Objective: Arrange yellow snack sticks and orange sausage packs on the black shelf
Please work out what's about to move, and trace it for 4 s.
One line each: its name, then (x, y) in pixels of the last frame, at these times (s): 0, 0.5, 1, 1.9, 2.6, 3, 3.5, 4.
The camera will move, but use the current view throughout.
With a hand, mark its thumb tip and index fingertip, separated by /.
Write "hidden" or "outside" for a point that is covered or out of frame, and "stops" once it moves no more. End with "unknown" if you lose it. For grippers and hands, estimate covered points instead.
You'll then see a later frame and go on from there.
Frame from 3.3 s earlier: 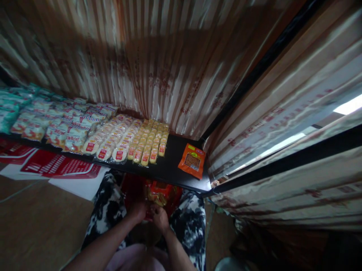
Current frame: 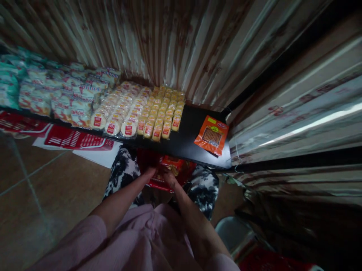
yellow wrapped snack stick: hidden (161, 174) (165, 172) (174, 167) (179, 160) (179, 157) (183, 152) (184, 138)
left hand: (159, 167)/(160, 172) (160, 172)/(160, 173) (166, 166)/(165, 168) (174, 167)/(173, 166) (178, 159)/(177, 159) (177, 158)/(177, 155) (182, 151)/(181, 148) (180, 144)/(182, 139)

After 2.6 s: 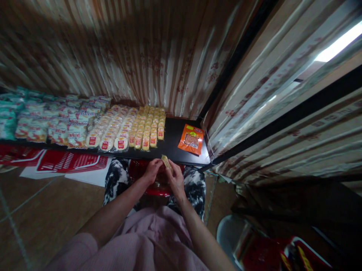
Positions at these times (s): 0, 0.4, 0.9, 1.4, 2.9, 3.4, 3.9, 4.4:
yellow wrapped snack stick: (166, 162) (166, 160) (168, 155) (168, 144) hidden (161, 134) stops
left hand: (165, 161)/(164, 162) (164, 161)/(163, 158) (166, 154)/(166, 152) (165, 148)/(166, 144) (159, 146)/(164, 138) stops
right hand: (168, 168)/(168, 161) (168, 166)/(167, 159) (168, 160)/(170, 155) (170, 149)/(170, 145) (164, 140)/(164, 140) (170, 128)/(169, 126) (167, 126)/(167, 123) (167, 122)/(166, 119)

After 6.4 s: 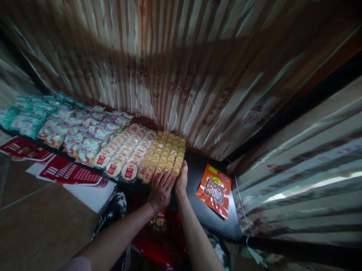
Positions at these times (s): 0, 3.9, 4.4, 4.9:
yellow wrapped snack stick: (176, 170) (173, 178) stops

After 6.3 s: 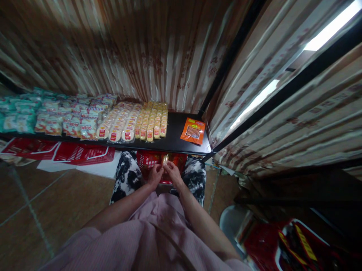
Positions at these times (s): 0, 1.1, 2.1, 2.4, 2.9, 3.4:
yellow wrapped snack stick: (165, 160) (163, 158) (171, 156) (172, 155) (169, 145) (167, 141)
left hand: (163, 168)/(163, 167) (160, 166)/(160, 163) (168, 163)/(168, 163) (167, 162)/(169, 160) (165, 154)/(167, 149) (162, 150)/(164, 144)
right hand: (163, 164)/(164, 163) (167, 160)/(165, 160) (170, 160)/(169, 159) (170, 158)/(170, 157) (171, 149)/(171, 147) (169, 144)/(168, 143)

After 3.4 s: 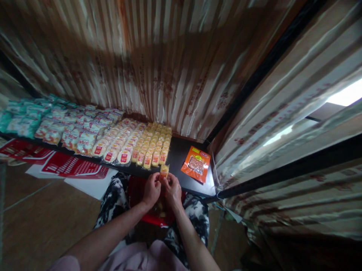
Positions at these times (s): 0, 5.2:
yellow wrapped snack stick: (164, 172) (174, 134)
left hand: (157, 182)/(161, 175) (172, 177)/(175, 178)

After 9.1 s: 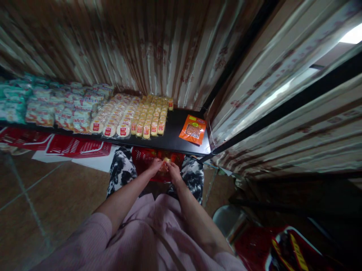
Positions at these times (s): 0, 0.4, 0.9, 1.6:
right hand: (166, 161)/(167, 164) (170, 160)/(169, 164) (171, 165)/(171, 164) (168, 173)/(170, 171)

